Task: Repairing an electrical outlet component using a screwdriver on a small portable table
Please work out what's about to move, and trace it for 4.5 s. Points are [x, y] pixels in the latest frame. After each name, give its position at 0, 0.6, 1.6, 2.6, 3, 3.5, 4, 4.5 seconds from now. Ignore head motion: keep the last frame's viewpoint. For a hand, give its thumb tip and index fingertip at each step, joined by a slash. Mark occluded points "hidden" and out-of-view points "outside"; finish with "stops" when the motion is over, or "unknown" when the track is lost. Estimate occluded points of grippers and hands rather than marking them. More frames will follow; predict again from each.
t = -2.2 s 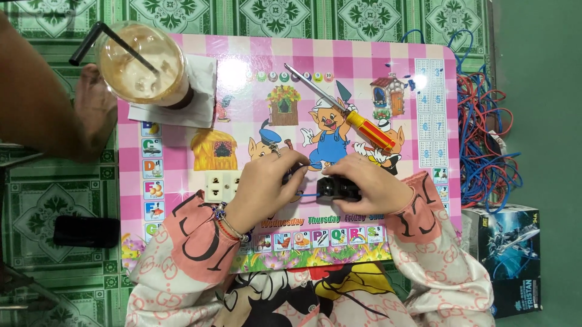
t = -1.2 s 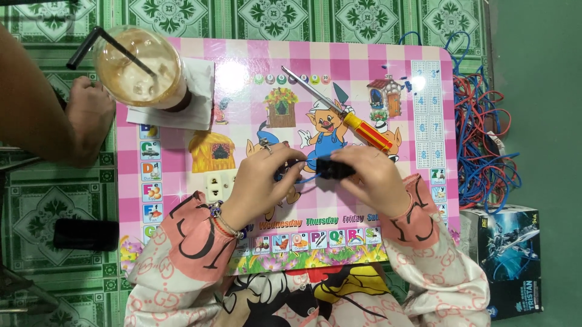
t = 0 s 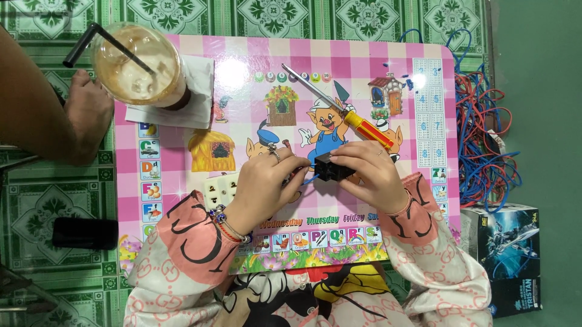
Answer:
right hand: [333, 171]/[331, 160] [332, 172]/[329, 160] [332, 177]/[325, 162] [327, 179]/[320, 160] stops

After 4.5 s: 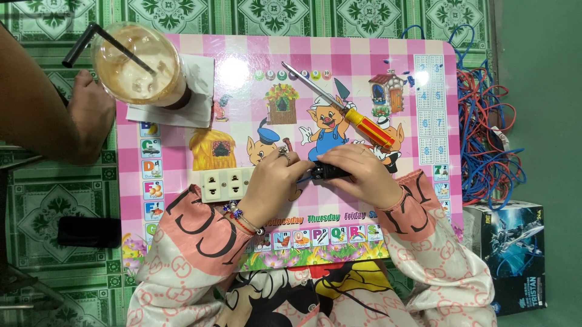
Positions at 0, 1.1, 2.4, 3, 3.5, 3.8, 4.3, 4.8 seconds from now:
yellow and red screwdriver: [351, 115] [395, 105] [367, 147] [364, 148] [368, 147] [373, 145] [373, 150] [379, 160]
left hand: [302, 167]/[311, 166] [298, 180]/[310, 162] [311, 176]/[312, 167] [299, 181]/[311, 163] [299, 180]/[311, 157] stops
right hand: [325, 178]/[319, 158] [425, 126]/[437, 100] [371, 152]/[389, 100] [369, 159]/[405, 121] [360, 165]/[406, 124] [384, 155]/[392, 128] [384, 158]/[413, 133] [374, 161]/[418, 135]

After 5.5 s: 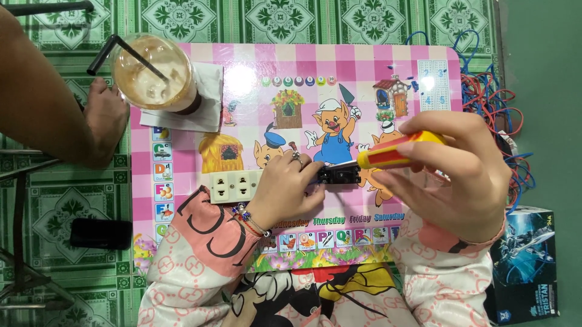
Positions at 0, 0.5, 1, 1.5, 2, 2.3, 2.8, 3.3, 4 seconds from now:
yellow and red screwdriver: [376, 157] [375, 162] [386, 163] [383, 158] [392, 156] [382, 157] [378, 159] [376, 165] [371, 158]
right hand: [370, 173]/[407, 147] [385, 184]/[398, 160] [384, 151]/[417, 133] [392, 170]/[428, 148] [418, 163]/[453, 132] [399, 163]/[428, 133] [392, 169]/[415, 141] [376, 169]/[392, 155] [383, 171]/[395, 158]

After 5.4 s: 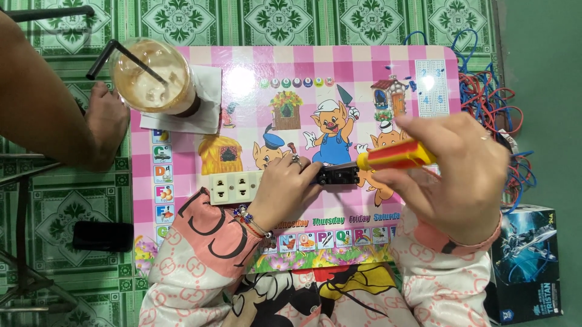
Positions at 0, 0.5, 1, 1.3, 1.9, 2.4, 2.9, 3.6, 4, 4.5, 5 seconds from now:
yellow and red screwdriver: [375, 159] [372, 160] [374, 159] [371, 160] [366, 157] [369, 161] [366, 148] [370, 154] [368, 170] [364, 167] [361, 162]
right hand: [367, 170]/[405, 117] [396, 174]/[403, 120] [358, 178]/[392, 123] [363, 170]/[402, 128] [384, 172]/[401, 129] [363, 169]/[412, 138] [381, 169]/[376, 121] [363, 168]/[409, 124] [372, 193]/[408, 159] [362, 181]/[398, 157] [360, 175]/[388, 152]

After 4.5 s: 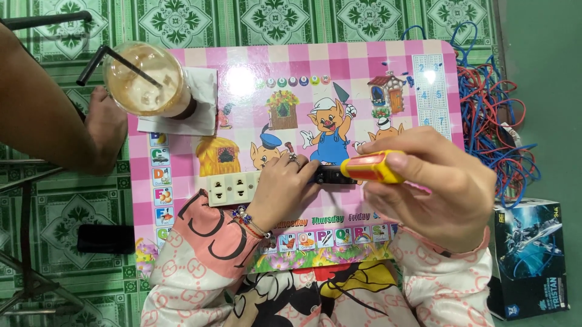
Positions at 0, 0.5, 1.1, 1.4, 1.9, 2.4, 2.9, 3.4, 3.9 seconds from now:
yellow and red screwdriver: [359, 168] [356, 163] [360, 152] [360, 160] [364, 153] [423, 142] [391, 115] [345, 116] [346, 117]
left hand: [315, 182]/[315, 162] [318, 184]/[314, 162] [319, 182]/[321, 156] [322, 180]/[318, 162] [322, 177]/[319, 160] [319, 180]/[316, 162] [310, 167]/[301, 148] [300, 162]/[297, 162] [300, 162]/[298, 162]
right hand: [357, 182]/[391, 158] [355, 176]/[381, 153] [377, 173]/[389, 135] [361, 177]/[387, 150] [352, 157]/[397, 140] [419, 165]/[535, 117] [408, 132]/[439, 122] [354, 151]/[362, 127] [325, 178]/[327, 153]

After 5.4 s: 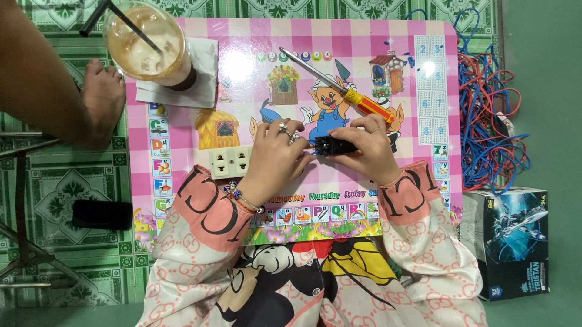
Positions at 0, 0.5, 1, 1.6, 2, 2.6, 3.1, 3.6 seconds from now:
black circuit breaker: [336, 145] [338, 144] [338, 144] [338, 144] [341, 139] [356, 126] [358, 127] [353, 132]
cream power outlet strip: [237, 161] [237, 161] [237, 161] [237, 161] [237, 161] [257, 118] [258, 116] [257, 125]
short blue wires: [310, 147] [312, 147] [308, 148] [308, 149] [301, 145] [312, 117] [313, 115] [310, 125]
left hand: [315, 153]/[305, 146] [311, 149]/[307, 144] [302, 142]/[299, 140] [301, 141]/[300, 139] [255, 125]/[250, 121] [257, 135]/[262, 101] [257, 129]/[260, 95] [255, 142]/[259, 104]
right hand: [328, 153]/[332, 133] [329, 151]/[334, 132] [327, 151]/[335, 131] [327, 152]/[334, 133] [332, 147]/[337, 128] [349, 133]/[358, 112] [350, 137]/[376, 109] [347, 141]/[356, 119]

